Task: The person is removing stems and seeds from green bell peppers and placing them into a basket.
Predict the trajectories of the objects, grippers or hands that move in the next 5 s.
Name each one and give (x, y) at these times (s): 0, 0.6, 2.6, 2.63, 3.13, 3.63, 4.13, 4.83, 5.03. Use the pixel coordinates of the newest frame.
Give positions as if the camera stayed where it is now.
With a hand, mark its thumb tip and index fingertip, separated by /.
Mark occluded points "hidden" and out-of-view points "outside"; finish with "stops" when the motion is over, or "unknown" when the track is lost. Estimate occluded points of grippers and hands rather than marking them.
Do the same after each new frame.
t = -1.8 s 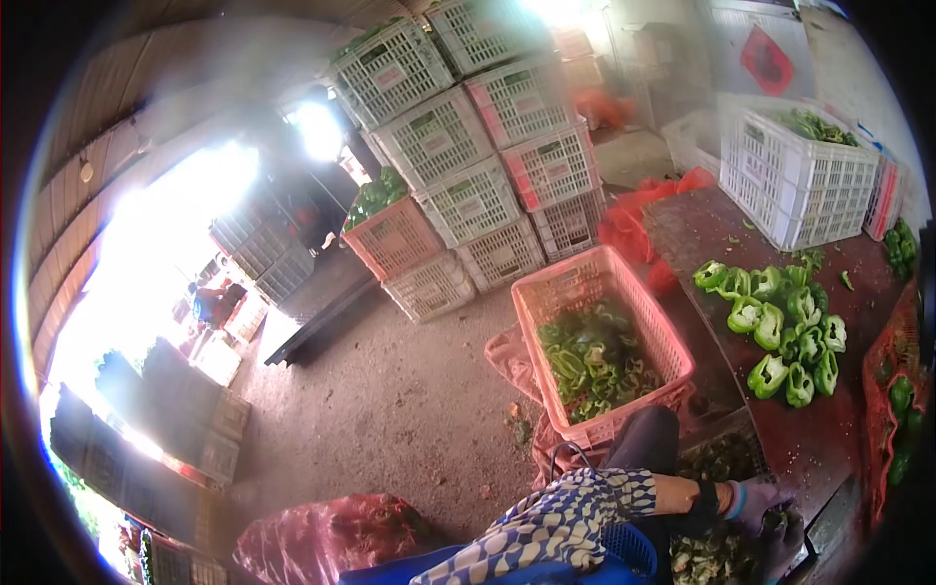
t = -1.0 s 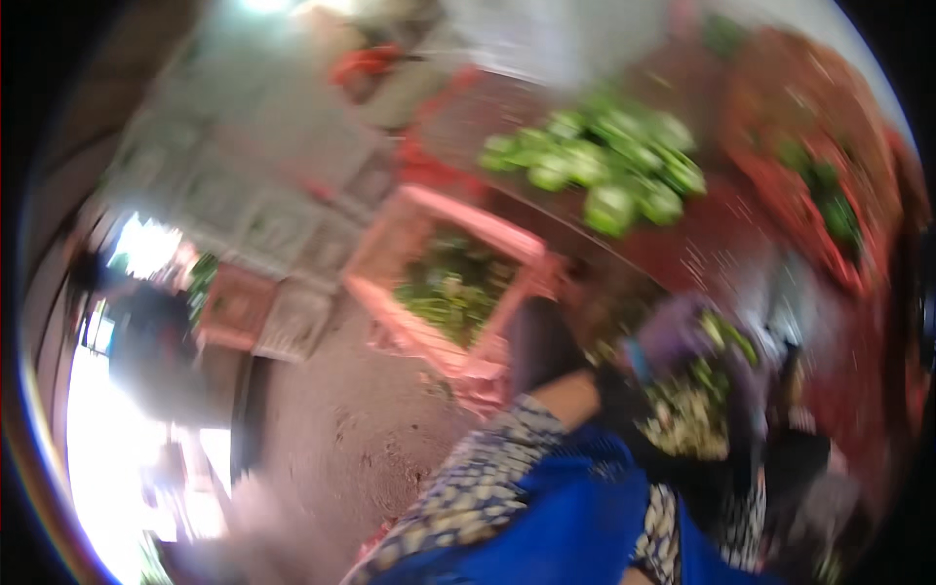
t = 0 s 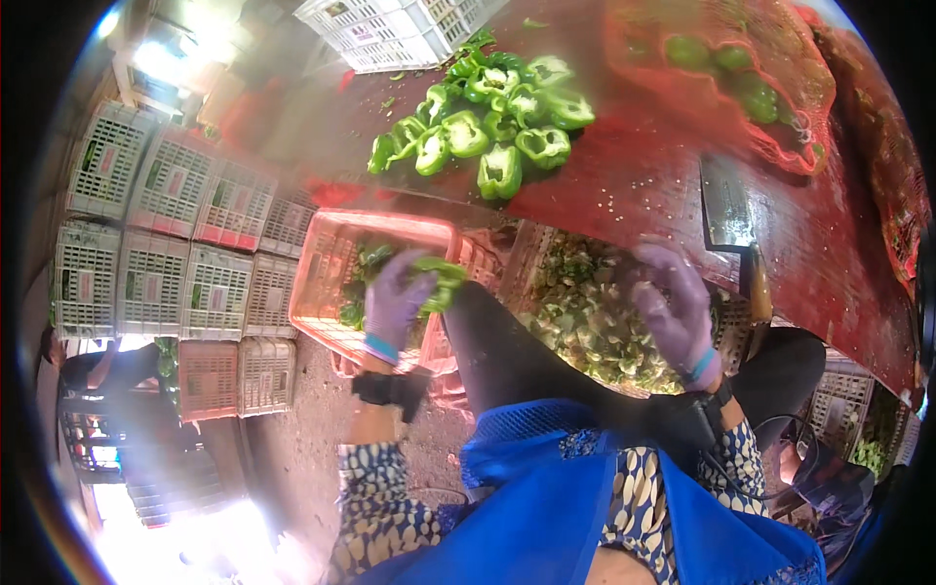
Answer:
green bell pepper half: (544, 145) (544, 145) (544, 145) (544, 145) (571, 204) (644, 260) (623, 243) (517, 299) (407, 295)
left hand: (433, 281)/(434, 256) (498, 180)/(497, 152) (494, 195)/(476, 167) (516, 185)/(503, 160) (593, 255)/(580, 227) (643, 307)/(644, 286) (632, 288)/(624, 276) (488, 289)/(498, 270) (395, 269)/(379, 258)
right hand: (635, 296)/(640, 259) (618, 311)/(617, 293) (612, 295)/(613, 277) (607, 302)/(608, 283) (642, 260)/(631, 237) (640, 280)/(626, 247) (628, 240)/(628, 214) (572, 276)/(555, 235) (602, 268)/(604, 241)

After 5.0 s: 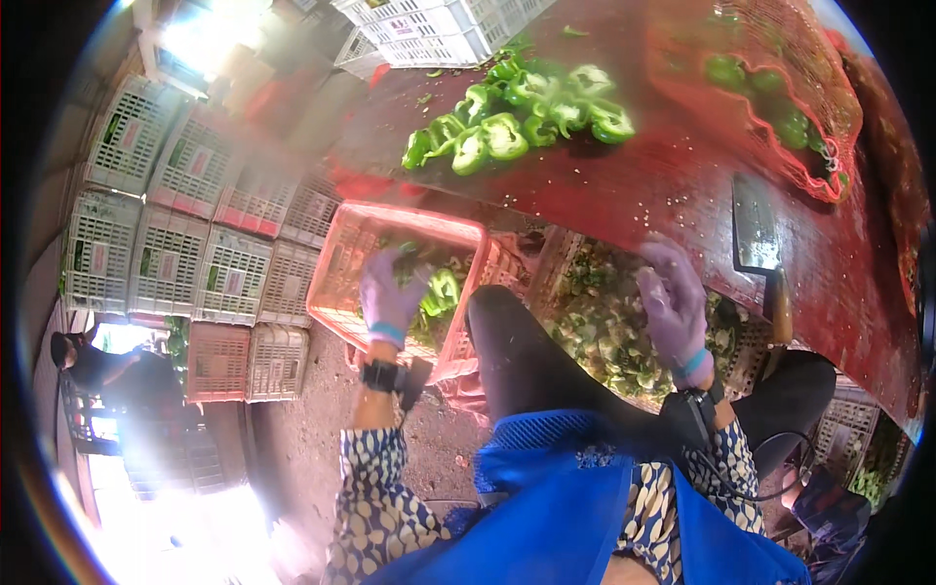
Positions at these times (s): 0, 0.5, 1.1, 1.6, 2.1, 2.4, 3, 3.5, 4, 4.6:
green bell pepper half: (469, 152) (475, 148) (622, 201) (647, 242) (612, 251) (612, 261) hidden hidden hidden hidden
green bell pepper half: (505, 136) (505, 136) (505, 136) (505, 136) (505, 136) (505, 136) (505, 136) (509, 143) (637, 211) (657, 246)
left hand: (431, 264)/(414, 251) (489, 177)/(464, 159) (624, 238)/(623, 198) (648, 264)/(640, 245) (587, 264)/(568, 270) (594, 294)/(587, 256) (469, 176)/(467, 150) (510, 164)/(501, 139) (632, 242)/(631, 220) (639, 258)/(645, 236)
right hand: (641, 281)/(644, 254) (620, 319)/(624, 302) (647, 170)/(603, 169) (655, 195)/(627, 210) (638, 220)/(641, 233) (636, 232)/(627, 228) (631, 267)/(626, 258) (630, 275)/(629, 268) (652, 194)/(616, 182) (655, 206)/(622, 210)

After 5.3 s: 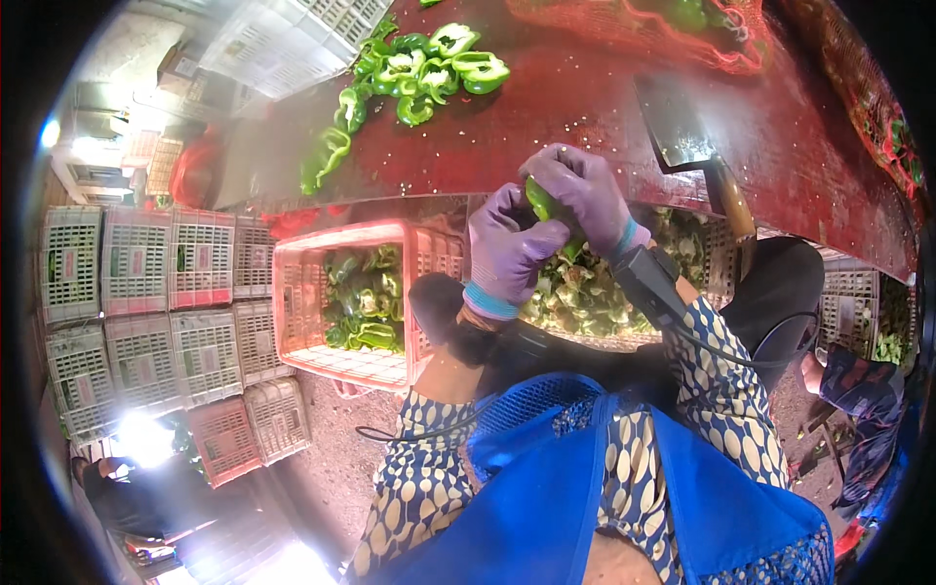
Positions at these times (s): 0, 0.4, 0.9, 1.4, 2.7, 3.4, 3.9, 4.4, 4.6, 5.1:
green bell pepper half: (547, 208) (584, 193) (365, 275) hidden hidden hidden hidden hidden hidden hidden
green bell pepper piece: (313, 173) (313, 173) (313, 173) (305, 174) (546, 183) (471, 234) hidden hidden hidden hidden
green bell pepper piece: (332, 148) (332, 148) (332, 148) (332, 148) (332, 148) (332, 148) (332, 148) (289, 200) hidden hidden
green bell pepper half: (351, 110) (351, 110) (351, 110) (351, 110) (351, 110) (351, 110) (351, 110) (351, 110) (351, 110) (367, 91)
left hand: (566, 228)/(549, 206) (517, 212)/(499, 205) (383, 290)/(362, 271) (325, 178)/(313, 182) (543, 195)/(545, 173) (508, 258)/(494, 220) (323, 212)/(297, 198) (305, 222)/(294, 217) (294, 237)/(277, 233) (380, 113)/(358, 104)
right hand: (531, 181)/(526, 183) (559, 165)/(561, 151) (528, 181)/(523, 155) (572, 166)/(570, 160) (551, 138)/(528, 156) (497, 206)/(474, 188) (556, 157)/(552, 153) (566, 161)/(561, 160) (561, 161)/(557, 159) (570, 163)/(564, 161)

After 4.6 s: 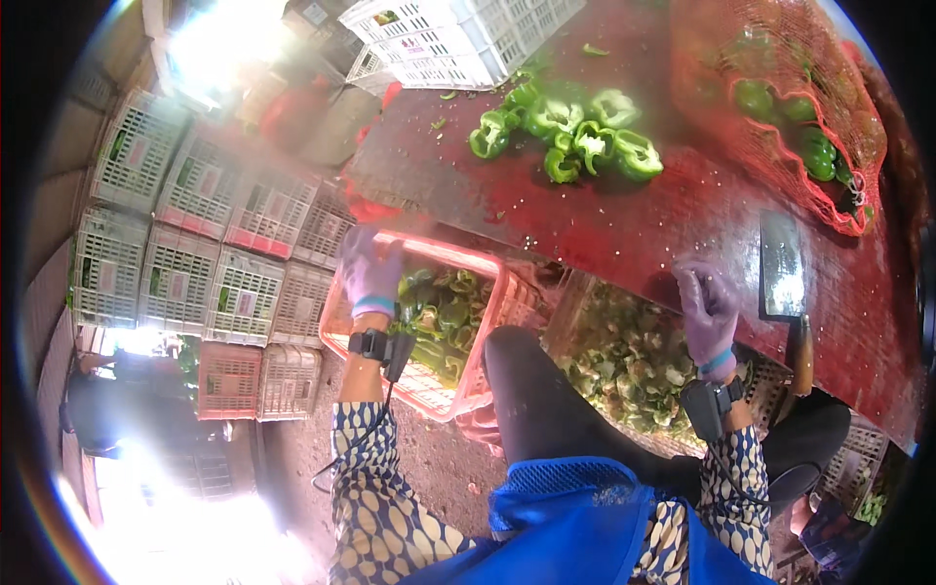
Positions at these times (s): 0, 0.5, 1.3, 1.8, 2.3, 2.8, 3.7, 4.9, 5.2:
green bell pepper half: (490, 136) (511, 123) (665, 273) (701, 288) (418, 281) hidden hidden hidden hidden
green bell pepper half: (592, 146) (592, 146) (592, 146) (592, 146) (592, 146) (592, 146) (587, 148) (669, 285) (687, 312)
left hand: (393, 240)/(376, 228) (516, 150)/(496, 132) (662, 311)/(657, 271) (661, 353)/(650, 316) (445, 285)/(422, 268) (556, 188)/(552, 178) (580, 169)/(573, 151) (674, 323)/(671, 302) (680, 330)/(683, 317)
right hand: (683, 277)/(679, 274) (690, 282)/(685, 278) (677, 240)/(653, 238) (756, 268)/(706, 216) (737, 261)/(723, 238) (710, 272)/(709, 261) (707, 278)/(704, 271) (682, 264)/(672, 260) (687, 272)/(682, 278)

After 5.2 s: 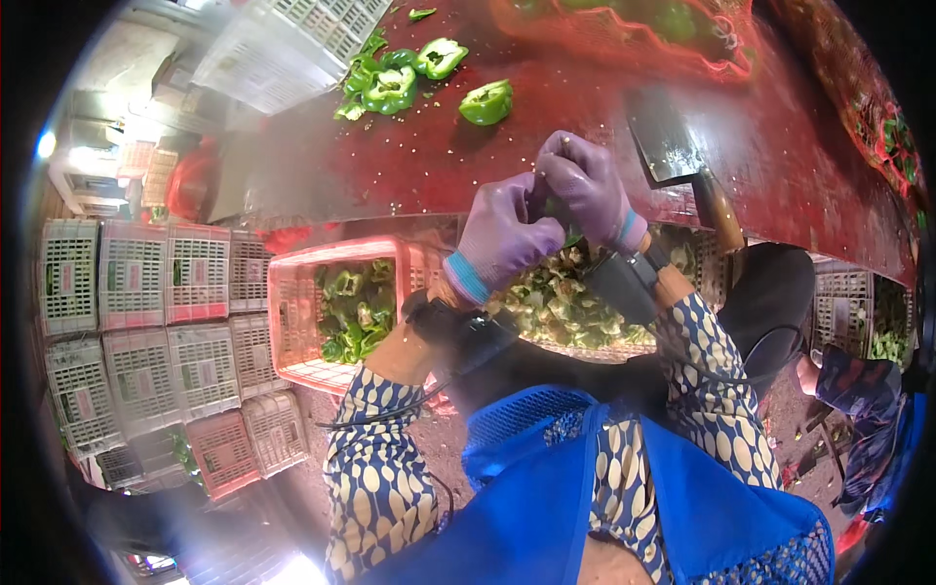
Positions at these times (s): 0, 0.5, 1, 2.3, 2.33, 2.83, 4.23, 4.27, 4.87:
green bell pepper half: (553, 209) (568, 203) (351, 278) hidden hidden hidden hidden hidden hidden
green bell pepper half: (486, 102) (486, 102) (486, 102) (583, 177) (583, 176) (603, 179) (577, 247) (574, 246) (535, 242)
left hand: (554, 230)/(555, 216) (494, 186)/(487, 185) (362, 289)/(345, 275) (582, 195)/(577, 177) (582, 193)/(578, 176) (580, 226)/(581, 194) (566, 264)/(567, 255) (565, 267)/(566, 256) (529, 267)/(536, 241)
right hand: (539, 172)/(541, 180) (569, 151)/(575, 166) (514, 198)/(506, 180) (591, 128)/(552, 149) (594, 126)/(551, 147) (643, 159)/(589, 126) (570, 289)/(555, 224) (568, 287)/(556, 225) (526, 278)/(526, 205)

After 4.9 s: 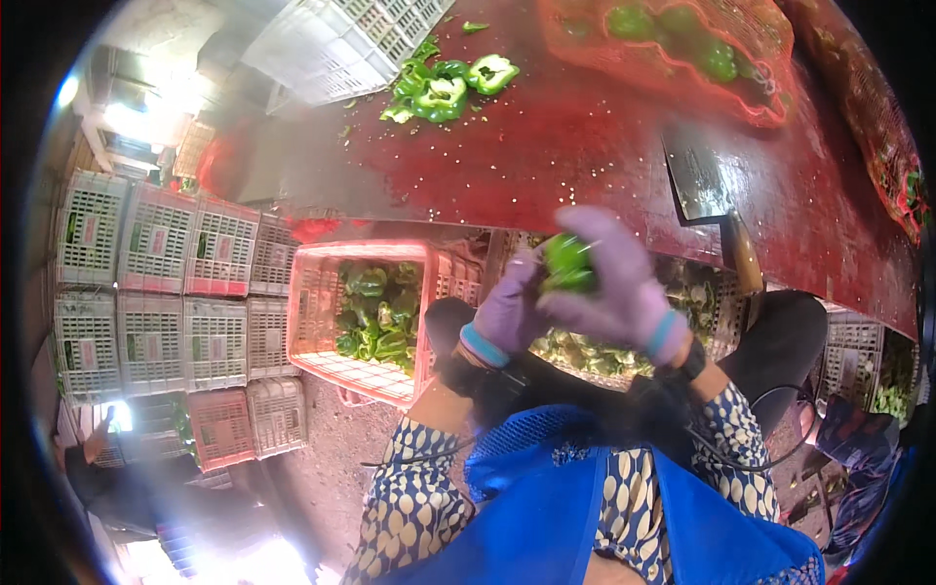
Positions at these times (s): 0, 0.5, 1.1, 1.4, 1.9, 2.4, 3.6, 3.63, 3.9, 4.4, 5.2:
green bell pepper half: (567, 265) (462, 361) hidden hidden hidden hidden hidden hidden hidden hidden hidden
green bell pepper half: (440, 98) (440, 98) (442, 98) (454, 101) (602, 184) (596, 210) hidden hidden hidden hidden hidden
green bell pepper half: (491, 75) (491, 75) (491, 75) (491, 75) (491, 75) (491, 75) (491, 75) (491, 75) (484, 69) (613, 188) (629, 225)
left hand: (559, 288)/(568, 264) (451, 358)/(480, 331) (431, 119)/(432, 106) (454, 130)/(459, 120) (581, 217)/(578, 179) (600, 215)/(590, 200) (391, 209)/(371, 193) (408, 183)/(392, 169) (493, 90)/(483, 77) (611, 232)/(604, 199) (615, 230)/(608, 211)
right hand: (556, 298)/(565, 229) (494, 177)/(492, 135) (574, 219)/(572, 202) (576, 210)/(576, 196) (636, 135)/(568, 142) (607, 167)/(574, 171) (625, 190)/(628, 184) (626, 192)/(629, 188) (619, 195)/(624, 194) (656, 156)/(616, 150) (651, 183)/(613, 193)

